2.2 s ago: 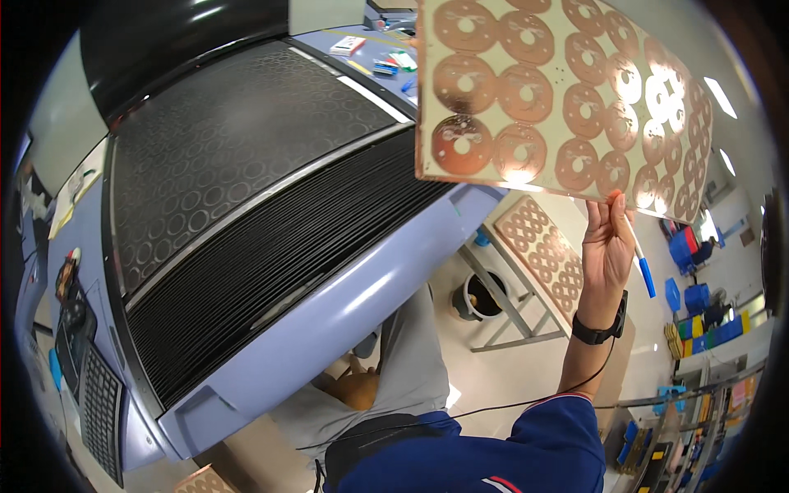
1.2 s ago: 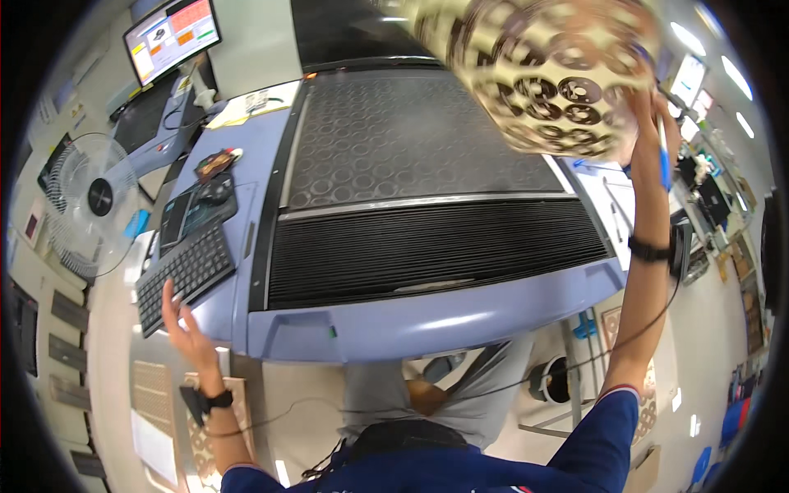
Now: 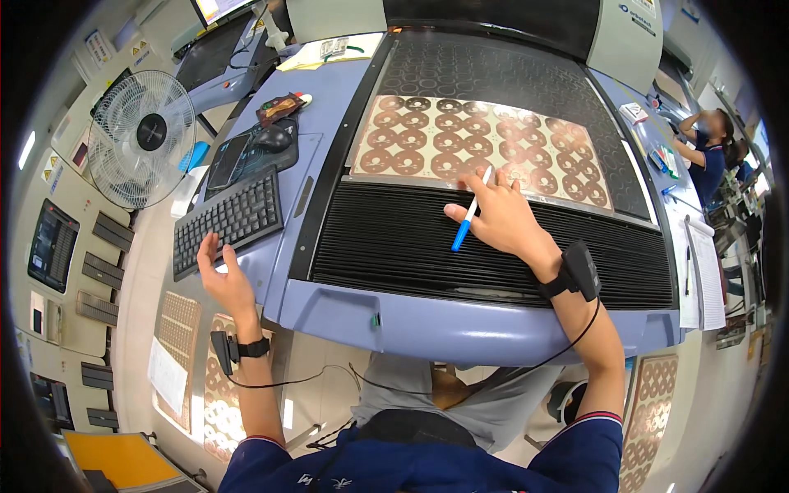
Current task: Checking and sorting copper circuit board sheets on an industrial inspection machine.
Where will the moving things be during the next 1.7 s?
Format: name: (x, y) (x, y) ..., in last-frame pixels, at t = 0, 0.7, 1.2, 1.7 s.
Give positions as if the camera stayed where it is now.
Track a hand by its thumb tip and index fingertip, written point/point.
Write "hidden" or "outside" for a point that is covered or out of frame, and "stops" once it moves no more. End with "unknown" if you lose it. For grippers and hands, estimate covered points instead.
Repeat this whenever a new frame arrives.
copper circuit board sheet: (488, 148) (500, 134) (500, 134) hidden
white pen with blue cap: (472, 210) (496, 192) (497, 217) (498, 214)
left hand: (226, 246)/(209, 232) (451, 202)/(453, 187) (445, 241)/(451, 232) (457, 246)/(454, 237)
right hand: (449, 212)/(467, 186) (472, 153)/(459, 147) (462, 177)/(445, 184) (458, 187)/(445, 191)

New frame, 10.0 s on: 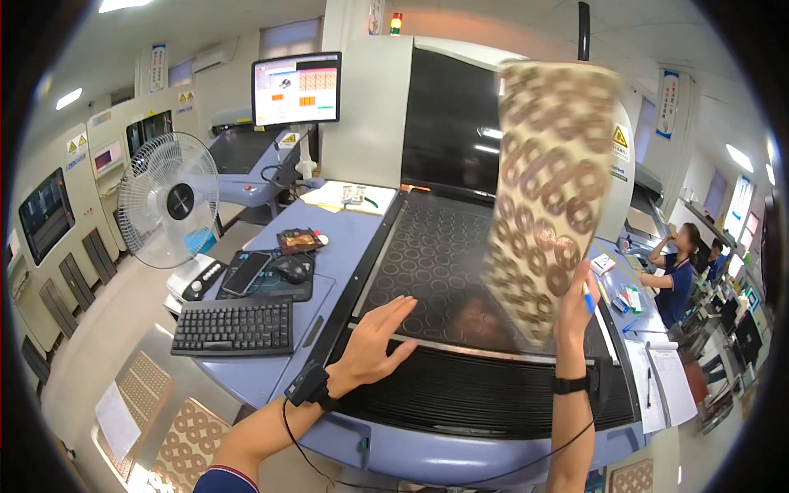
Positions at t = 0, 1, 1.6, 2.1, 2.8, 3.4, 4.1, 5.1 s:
copper circuit board sheet: (551, 197) (473, 306) (476, 310) (478, 312) (476, 307) (476, 307) hidden hidden
white pen with blue cap: (587, 296) (517, 361) (502, 371) (497, 372) (472, 360) (447, 396) (447, 401) (440, 401)
left hand: (412, 343)/(409, 302) (388, 339)/(373, 316) (381, 344)/(365, 321) (349, 346)/(335, 321) (358, 372)/(359, 351) (424, 371)/(426, 360) (426, 381)/(426, 369) (419, 381)/(418, 370)
right hand: (575, 265)/(564, 268) (500, 352)/(503, 343) (484, 369)/(497, 355) (482, 370)/(494, 355) (460, 355)/(467, 340) (433, 381)/(433, 365) (434, 386)/(434, 376) (431, 389)/(432, 379)

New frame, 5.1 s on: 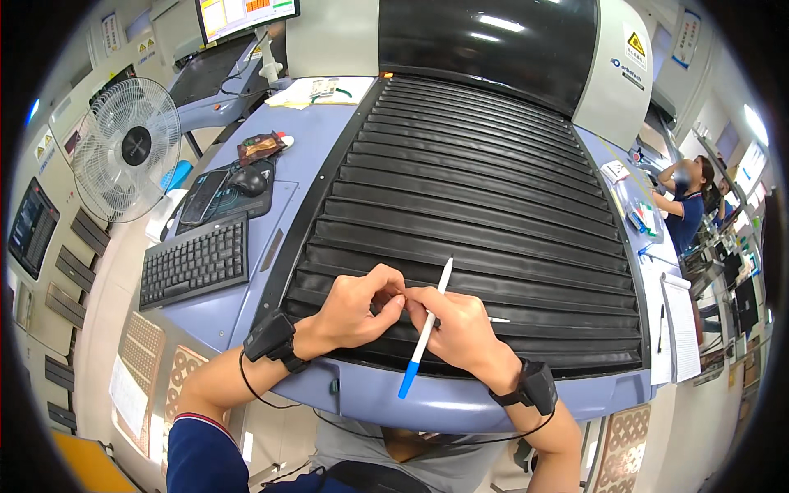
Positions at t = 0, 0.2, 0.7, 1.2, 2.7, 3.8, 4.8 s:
white pen with blue cap: (425, 328) (433, 325) (445, 320) (461, 310) (464, 311) (404, 311) (490, 255)
left hand: (399, 300)/(397, 286) (407, 299)/(405, 286) (416, 292)/(410, 281) (422, 286)/(418, 274) (426, 284)/(420, 276) (377, 280)/(376, 274) (339, 220)/(333, 222)
right hand: (414, 310)/(414, 299) (419, 308)/(419, 297) (428, 292)/(423, 282) (443, 281)/(440, 277) (440, 284)/(443, 275) (398, 300)/(402, 292) (490, 234)/(491, 225)

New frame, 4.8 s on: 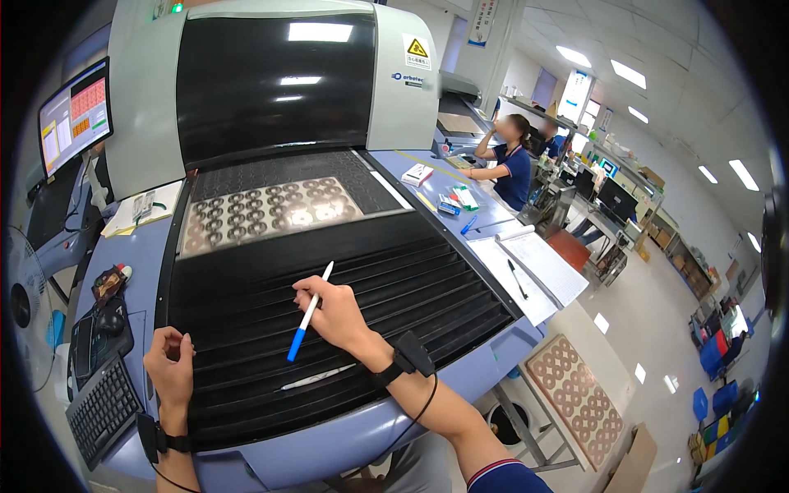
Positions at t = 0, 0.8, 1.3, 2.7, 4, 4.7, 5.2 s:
copper circuit board sheet: (265, 211) (283, 269) (212, 404) (220, 407) outside outside outside
white pen with blue cap: (309, 312) (316, 304) (433, 372) (421, 389) (464, 364) (463, 361) (521, 420)
left hand: (184, 336)/(180, 339) (163, 331)/(143, 309) (175, 477)/(140, 452) (162, 482)/(130, 457) unknown
right hand: (301, 295)/(299, 287) (303, 290)/(312, 284) (394, 369)/(386, 378) (379, 406)/(381, 407) (443, 368)/(438, 370) (439, 362)/(441, 366) (560, 360)/(560, 356)

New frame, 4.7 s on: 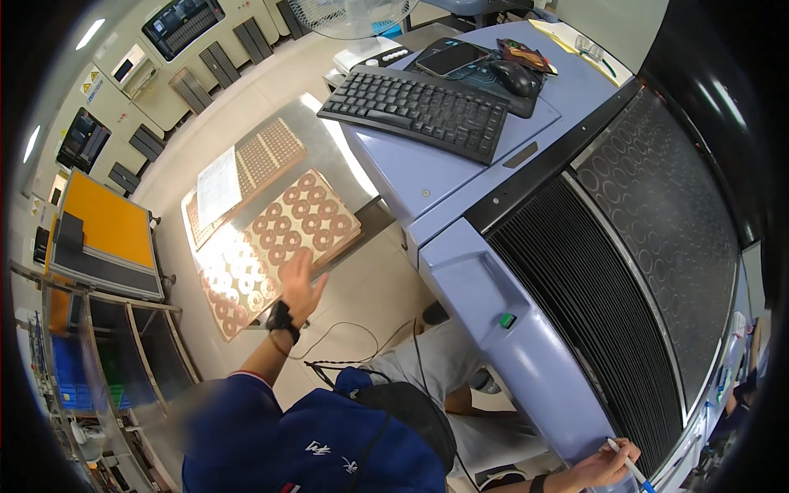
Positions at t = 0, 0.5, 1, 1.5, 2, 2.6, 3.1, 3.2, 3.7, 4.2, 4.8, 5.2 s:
copper circuit board sheet: hidden hidden outside hidden hidden (729, 405) (683, 295) (691, 298) (674, 264) (676, 262) (698, 255) (698, 255)
white pen with blue cap: (631, 466) outside outside hidden hidden (610, 473) (663, 351) (652, 345) (621, 302) (619, 304) (629, 323) (609, 338)
left hand: (324, 273)/(311, 252) (328, 256)/(328, 238) (308, 241)/(309, 225) (344, 177)/(356, 149) (393, 192)/(408, 165) (393, 207)/(414, 173) (396, 209)/(415, 185) (399, 209)/(419, 187) (396, 212)/(416, 190) (396, 167)/(404, 148) (624, 276)/(650, 254) (602, 295)/(621, 292)
right hand: (631, 447)/(624, 447) outside outside unknown

